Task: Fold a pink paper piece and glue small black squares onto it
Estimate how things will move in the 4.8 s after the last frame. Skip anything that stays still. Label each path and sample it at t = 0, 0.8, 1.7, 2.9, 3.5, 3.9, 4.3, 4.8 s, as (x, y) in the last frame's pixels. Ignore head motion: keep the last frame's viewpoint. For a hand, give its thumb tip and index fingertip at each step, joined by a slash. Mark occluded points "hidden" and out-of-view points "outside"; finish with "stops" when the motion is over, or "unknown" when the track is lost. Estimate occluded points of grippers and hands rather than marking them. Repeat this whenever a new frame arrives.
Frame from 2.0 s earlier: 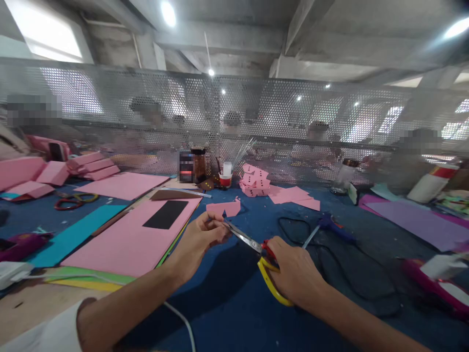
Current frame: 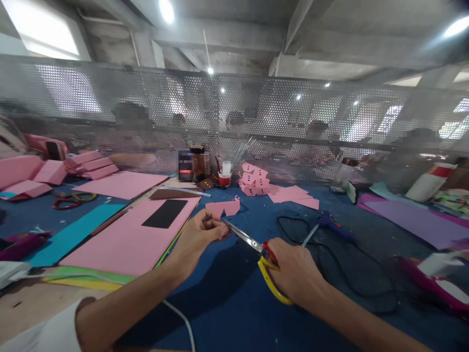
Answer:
scissors with yellow and red handles: (262, 250) (265, 247) (268, 245) (264, 244) (265, 244) (264, 244) (271, 236) (288, 229)
black paper sheet: (165, 213) (165, 213) (165, 213) (173, 209) (173, 212) (177, 209) (168, 191) (257, 250)
left hand: (228, 228)/(223, 222) (231, 226)/(227, 220) (218, 218)/(221, 214) (177, 213)/(175, 206) (179, 217)/(178, 208) (181, 214)/(174, 217) (162, 184)/(163, 180) (244, 232)/(244, 228)
right hand: (272, 260)/(273, 259) (274, 253)/(275, 255) (272, 250)/(276, 254) (271, 251)/(274, 253) (270, 252)/(274, 254) (270, 253)/(275, 256) (267, 243)/(274, 254) (274, 235)/(275, 240)

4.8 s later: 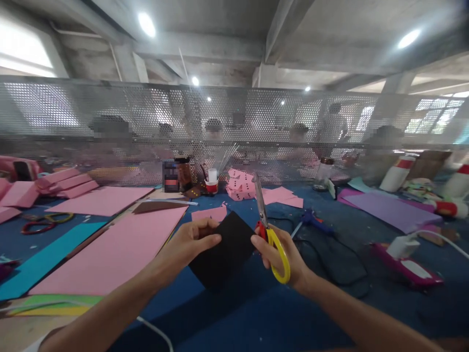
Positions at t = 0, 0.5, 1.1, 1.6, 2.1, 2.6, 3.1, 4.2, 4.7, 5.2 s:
scissors with yellow and red handles: (265, 229) (251, 245) (252, 246) (252, 245) (251, 249) stops
black paper sheet: (224, 250) (211, 279) (186, 250) (181, 247) (180, 247) (182, 249) (182, 250) (178, 251) stops
left hand: (224, 236)/(225, 232) (231, 263)/(233, 261) (209, 229)/(210, 231) (203, 226)/(206, 221) (203, 225)/(207, 221) (204, 227)/(209, 224) stops
right hand: (252, 236)/(255, 241) (241, 257)/(248, 260) (257, 255)/(259, 253) (258, 254)/(261, 253) (257, 256)/(262, 255) stops

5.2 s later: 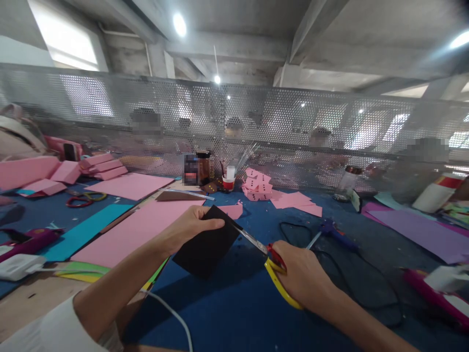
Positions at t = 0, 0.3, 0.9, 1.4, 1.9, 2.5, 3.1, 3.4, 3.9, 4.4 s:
black paper sheet: (207, 243) (208, 244) (208, 243) (209, 245) (210, 248) (210, 248) (211, 252) (212, 254) (213, 252) (217, 255)
left hand: (227, 223)/(229, 223) (227, 223)/(229, 224) (227, 223)/(228, 225) (229, 226)/(230, 225) (230, 228)/(231, 229) (229, 229)/(232, 230) (232, 233)/(234, 235) (233, 235)/(234, 235) (232, 230)/(235, 231) (234, 234)/(239, 233)

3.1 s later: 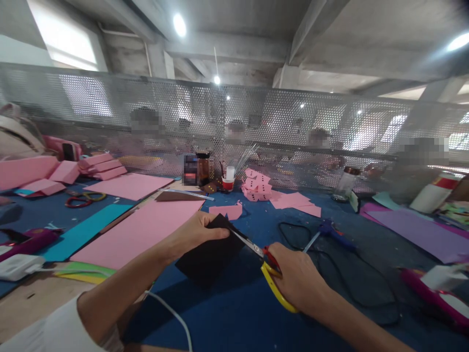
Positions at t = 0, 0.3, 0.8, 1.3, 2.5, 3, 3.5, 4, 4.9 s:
scissors with yellow and red handles: (264, 257) (264, 259) (266, 257) (264, 256) (263, 260) (263, 260) (262, 261) (267, 250) (269, 245)
black paper sheet: (211, 251) (212, 253) (213, 251) (217, 254) (221, 263) (221, 266) (220, 268) (198, 239) (165, 222)
left hand: (232, 233)/(233, 234) (232, 234)/(234, 235) (232, 230)/(234, 231) (233, 234)/(238, 233) (235, 240)/(239, 241) (236, 243)/(239, 246) (236, 243)/(242, 242) (218, 218)/(222, 216) (244, 258)/(246, 263)
right hand: (271, 266)/(274, 265) (271, 266)/(274, 267) (273, 264)/(276, 268) (270, 266)/(273, 265) (270, 268)/(273, 271) (269, 268)/(271, 271) (270, 270)/(272, 273) (273, 260)/(277, 265) (274, 256)/(278, 259)

